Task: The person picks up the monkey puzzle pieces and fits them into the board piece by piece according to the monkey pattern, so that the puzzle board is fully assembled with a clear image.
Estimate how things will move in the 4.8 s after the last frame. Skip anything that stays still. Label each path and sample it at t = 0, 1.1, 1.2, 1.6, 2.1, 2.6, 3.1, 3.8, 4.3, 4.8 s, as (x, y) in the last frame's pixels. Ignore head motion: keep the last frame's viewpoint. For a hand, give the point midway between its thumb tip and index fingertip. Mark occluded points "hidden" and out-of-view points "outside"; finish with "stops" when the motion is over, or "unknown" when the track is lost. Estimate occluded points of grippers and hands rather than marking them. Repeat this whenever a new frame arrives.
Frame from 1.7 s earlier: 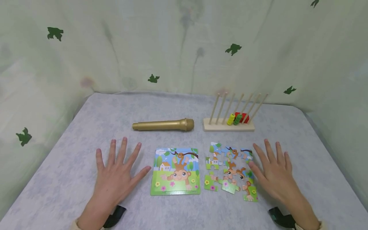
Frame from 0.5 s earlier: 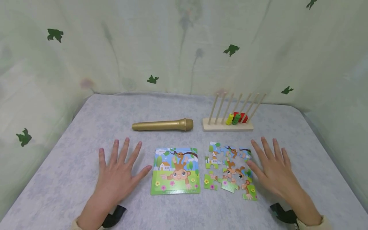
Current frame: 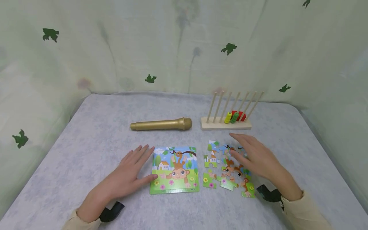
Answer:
monkey puzzle board: (175, 170) (175, 170) (175, 170) (178, 169) (183, 170) stops
puzzle piece with cloud and leaves: (214, 146) (215, 146) (214, 146) (214, 146) (213, 145) (206, 143) (198, 143) (184, 149) (178, 151) (173, 156)
left hand: (150, 160) (152, 173) (151, 174) (154, 175) (159, 177) stops
right hand: (225, 143) (210, 146) (209, 146) (209, 147) (208, 147) (202, 145) (193, 145) (180, 150) (174, 152) (170, 157)

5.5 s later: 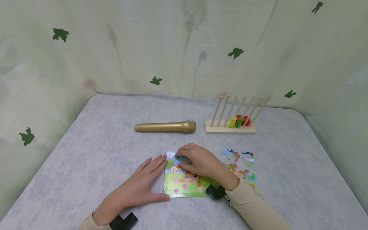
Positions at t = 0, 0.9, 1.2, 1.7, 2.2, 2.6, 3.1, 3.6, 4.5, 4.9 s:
right hand: (171, 162) (171, 161) (173, 160) (179, 159) (188, 159) (195, 158) (200, 157) (206, 155) (218, 153) (222, 153)

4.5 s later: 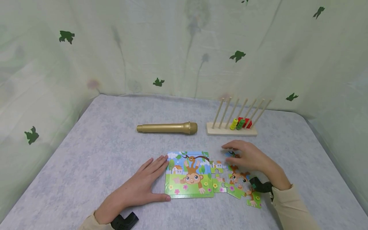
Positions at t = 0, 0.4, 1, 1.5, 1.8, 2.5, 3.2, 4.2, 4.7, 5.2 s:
puzzle piece with branch and monkey tail: (232, 155) (232, 155) (233, 157) (234, 157) (234, 157) (233, 155) (230, 152) (219, 150) (212, 150) (205, 152)
right hand: (219, 154) (223, 155) (226, 156) (226, 157) (226, 157) (225, 155) (223, 152) (212, 149) (204, 150) (198, 152)

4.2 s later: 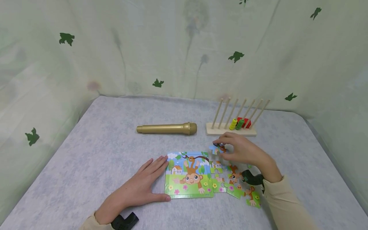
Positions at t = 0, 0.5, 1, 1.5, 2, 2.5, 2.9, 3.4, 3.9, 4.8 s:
puzzle piece with branch and monkey tail: (218, 149) (211, 150) (205, 152) (198, 154) (194, 158) (189, 161) stops
right hand: (212, 149) (204, 150) (197, 152) (192, 154) (186, 158) (182, 161) (181, 163) (181, 163) (181, 164) (189, 161)

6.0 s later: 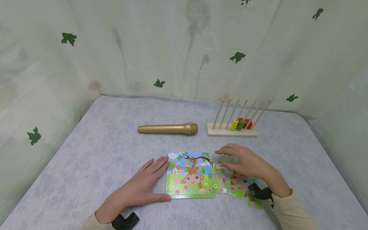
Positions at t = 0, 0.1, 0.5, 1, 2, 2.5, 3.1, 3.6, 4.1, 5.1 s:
puzzle piece with branch end and sky: (249, 160) (249, 160) (249, 160) (249, 160) (249, 160) (249, 160) (247, 159) (244, 157) (236, 155) (218, 156)
right hand: (213, 160) (215, 159) (222, 157) (231, 158) (241, 158) (240, 160) (240, 159) (237, 156) (230, 154) (213, 154)

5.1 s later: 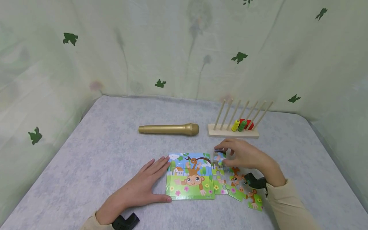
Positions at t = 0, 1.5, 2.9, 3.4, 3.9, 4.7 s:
puzzle piece with branch end and sky: (219, 157) (204, 162) stops
right hand: (214, 155) (196, 162) (195, 161) (201, 162) (208, 166) (211, 170)

